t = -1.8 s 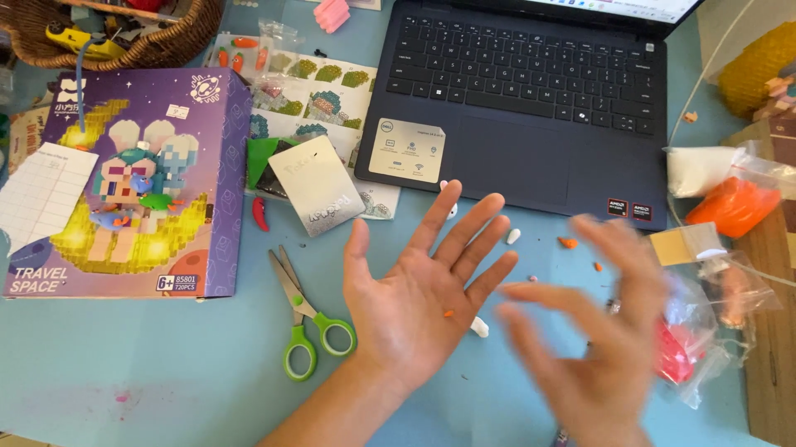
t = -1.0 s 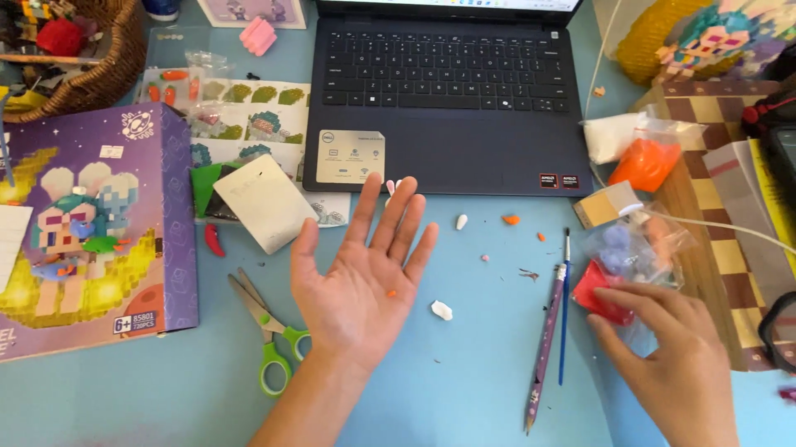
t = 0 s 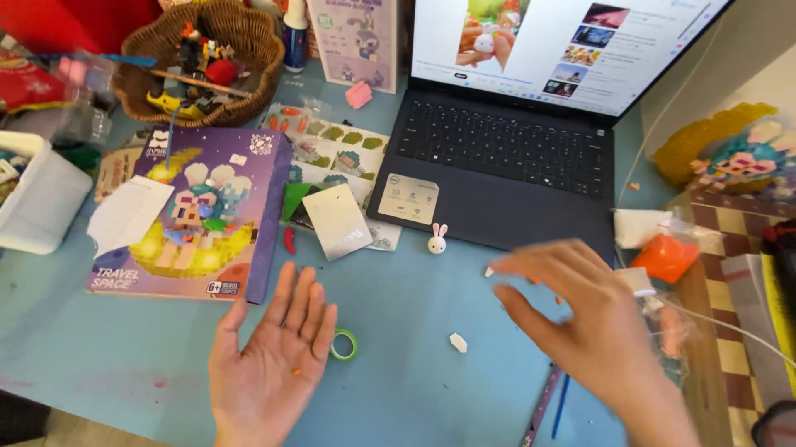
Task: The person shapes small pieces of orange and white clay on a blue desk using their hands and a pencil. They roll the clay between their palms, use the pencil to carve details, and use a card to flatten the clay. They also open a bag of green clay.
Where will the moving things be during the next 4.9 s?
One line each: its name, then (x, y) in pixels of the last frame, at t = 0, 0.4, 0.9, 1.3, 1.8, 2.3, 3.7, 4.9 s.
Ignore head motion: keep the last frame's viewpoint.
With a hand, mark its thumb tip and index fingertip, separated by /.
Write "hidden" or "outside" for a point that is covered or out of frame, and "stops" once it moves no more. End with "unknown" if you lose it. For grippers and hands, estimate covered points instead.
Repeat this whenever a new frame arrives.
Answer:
tiny orange clay piece: (296, 371) (286, 351) (278, 361) (251, 381) (251, 383) (273, 360) (415, 286) (423, 310)
silver trading card: (337, 221) (337, 221) (335, 223) (360, 250) (362, 210) (400, 298) (598, 304) (491, 334)
left hand: (244, 295)/(293, 266) (242, 267)/(295, 244) (230, 286)/(280, 259) (181, 314)/(240, 277) (188, 317)/(245, 282) (219, 292)/(268, 261) (387, 222)/(448, 205) (395, 237)/(477, 242)
right hand: (499, 289)/(492, 272) (348, 260)/(371, 221) (349, 248)/(367, 206) (365, 251)/(379, 269) (383, 245)/(383, 262) (408, 330)/(403, 330) (559, 315)/(582, 318) (479, 333)/(475, 328)

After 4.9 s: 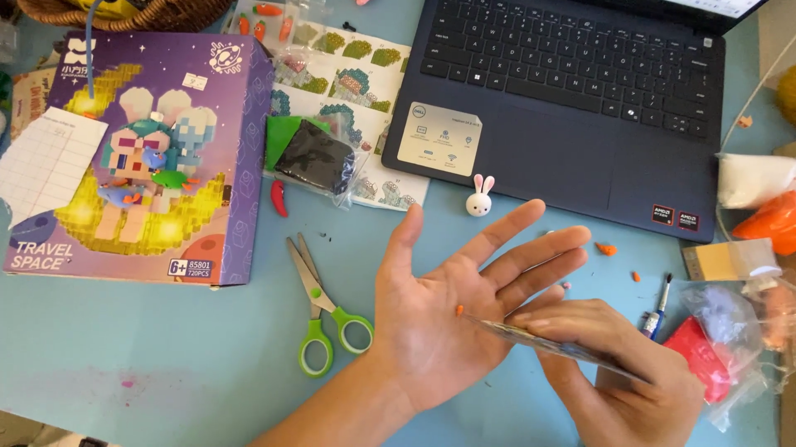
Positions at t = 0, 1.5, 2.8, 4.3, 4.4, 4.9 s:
tiny orange clay piece: (460, 309) hidden hidden (540, 277) stops
silver trading card: (566, 350) (666, 336) (648, 336) (656, 352) (656, 352) (676, 359)
left hand: (420, 201)/(543, 208) (515, 255)/(548, 260) (527, 272)/(537, 286) (526, 279)/(536, 281) stops
right hand: (537, 337)/(535, 332) (645, 326)/(649, 316) (618, 326)/(633, 320) (664, 374)/(633, 327) (653, 360)/(633, 324) (667, 369)/(652, 328)

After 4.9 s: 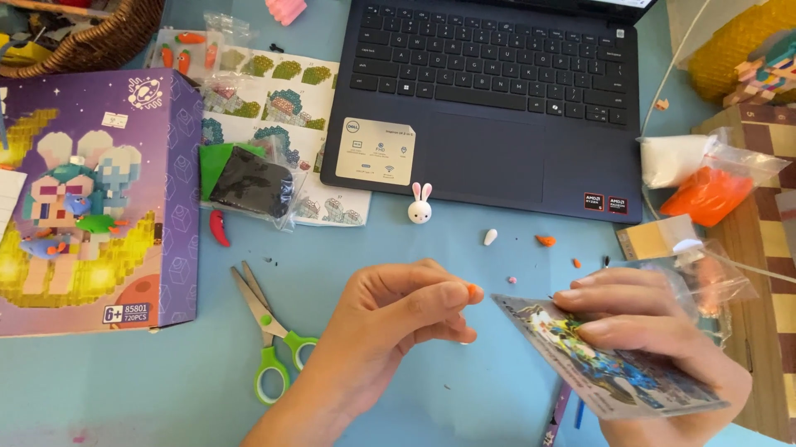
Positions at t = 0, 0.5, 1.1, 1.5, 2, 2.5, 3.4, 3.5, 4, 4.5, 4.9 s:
silver trading card: (606, 358) (601, 368) (596, 372) (596, 362) (607, 361) (606, 358) (598, 355) (599, 355) (630, 366) (596, 379) (602, 371)
left hand: (460, 293)/(474, 297) (462, 300)/(469, 301) (471, 306)/(475, 304) (471, 306)/(475, 307) (477, 309)/(480, 308) (478, 308)/(480, 304) (476, 304)/(477, 299) (476, 304)/(476, 299) (467, 299)/(471, 299) stops
right hand: (596, 370)/(585, 327) (621, 420)/(586, 336) (611, 429)/(580, 336) (594, 377)/(573, 333) (619, 388)/(585, 333) (603, 370)/(581, 330) (592, 365)/(574, 328) (587, 363)/(573, 328) (614, 362)/(611, 339) (636, 407)/(572, 347) (609, 409)/(581, 338)

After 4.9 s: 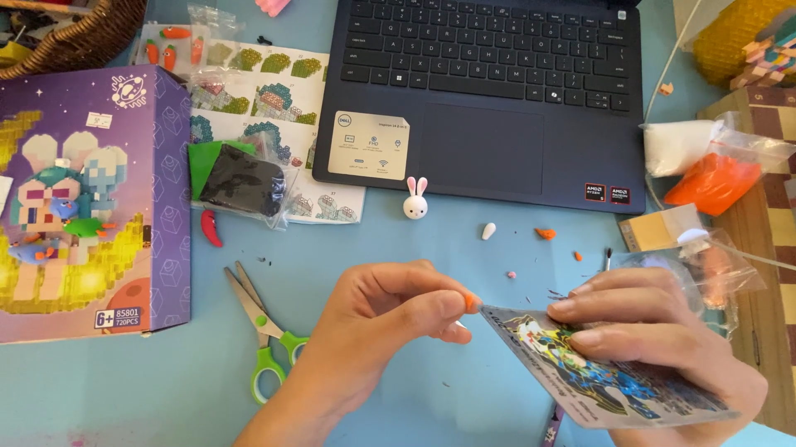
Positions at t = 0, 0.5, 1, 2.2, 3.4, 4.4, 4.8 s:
tiny orange clay piece: (470, 302) (472, 301) (472, 301) (471, 305) (474, 320) stops
silver trading card: (601, 368) (599, 365) (600, 359) (588, 356) (599, 354) (602, 355) (606, 363)
left hand: (458, 300)/(474, 303) (458, 298)/(474, 304) (457, 297)/(475, 307) (457, 296)/(475, 309) (460, 308)/(475, 326) stops
right hand: (608, 407)/(579, 333) (600, 390)/(579, 330) (589, 379)/(580, 330) (591, 379)/(571, 327) (583, 350)/(573, 334) (578, 346)/(575, 333) (584, 356)/(580, 341)

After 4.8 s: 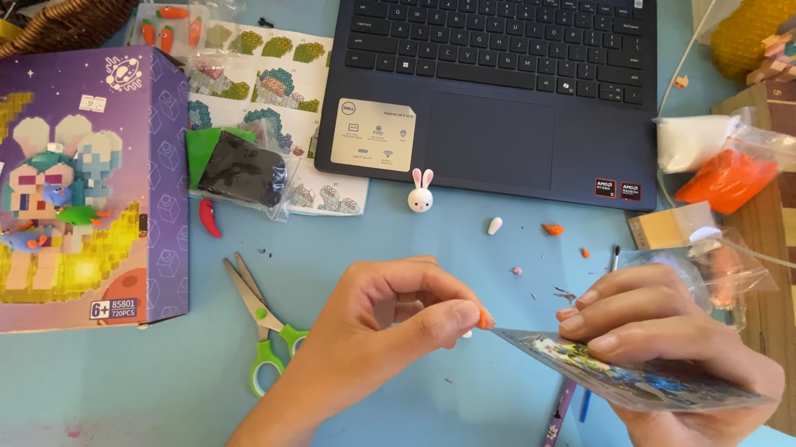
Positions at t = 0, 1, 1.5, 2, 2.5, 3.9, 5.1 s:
tiny orange clay piece: (485, 319) (486, 316) (485, 309) (486, 307) (424, 308) (490, 378) (371, 385)
silver trading card: (628, 370) (622, 369) (614, 370) (619, 376) (496, 283) (239, 387) (239, 387)
left hand: (470, 305)/(486, 329) (469, 303)/(485, 325) (470, 303)/(486, 317) (478, 312)/(485, 316) (418, 318)/(428, 314) (466, 403)/(482, 376) (362, 284)/(427, 269)
right hand: (599, 360)/(594, 343) (626, 388)/(595, 341) (622, 408)/(594, 339) (658, 420)/(601, 343) (476, 311)/(521, 244) (502, 387)/(494, 382) (641, 329)/(651, 324)

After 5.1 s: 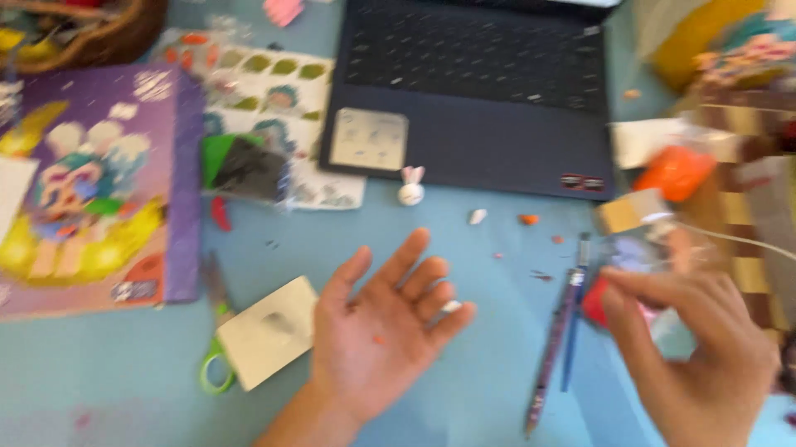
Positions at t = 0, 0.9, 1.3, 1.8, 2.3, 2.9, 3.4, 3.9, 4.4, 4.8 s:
tiny orange clay piece: (378, 339) (348, 321) (206, 381) (212, 361) (318, 336) hidden hidden hidden hidden hidden
bag of green clay: (219, 156) (219, 156) (230, 163) (200, 77) (510, 284) (517, 300) (486, 318) (484, 315) (467, 285) (471, 277)
left hand: (369, 254)/(424, 238) (354, 245)/(395, 229) (193, 313)/(214, 292) (178, 288)/(233, 255) (299, 250)/(368, 237) (471, 271)/(494, 282) (473, 280)/(465, 297) (463, 269)/(457, 299) (446, 266)/(436, 292) (453, 264)/(449, 289)
right hand: (606, 283)/(613, 277) (422, 196)/(422, 186) (256, 128)/(256, 121) (255, 86)/(252, 86) (557, 235)/(545, 220) (511, 288)/(535, 282) (462, 305)/(480, 276) (451, 292)/(469, 268) (471, 257)/(478, 237) (498, 267)/(478, 272)

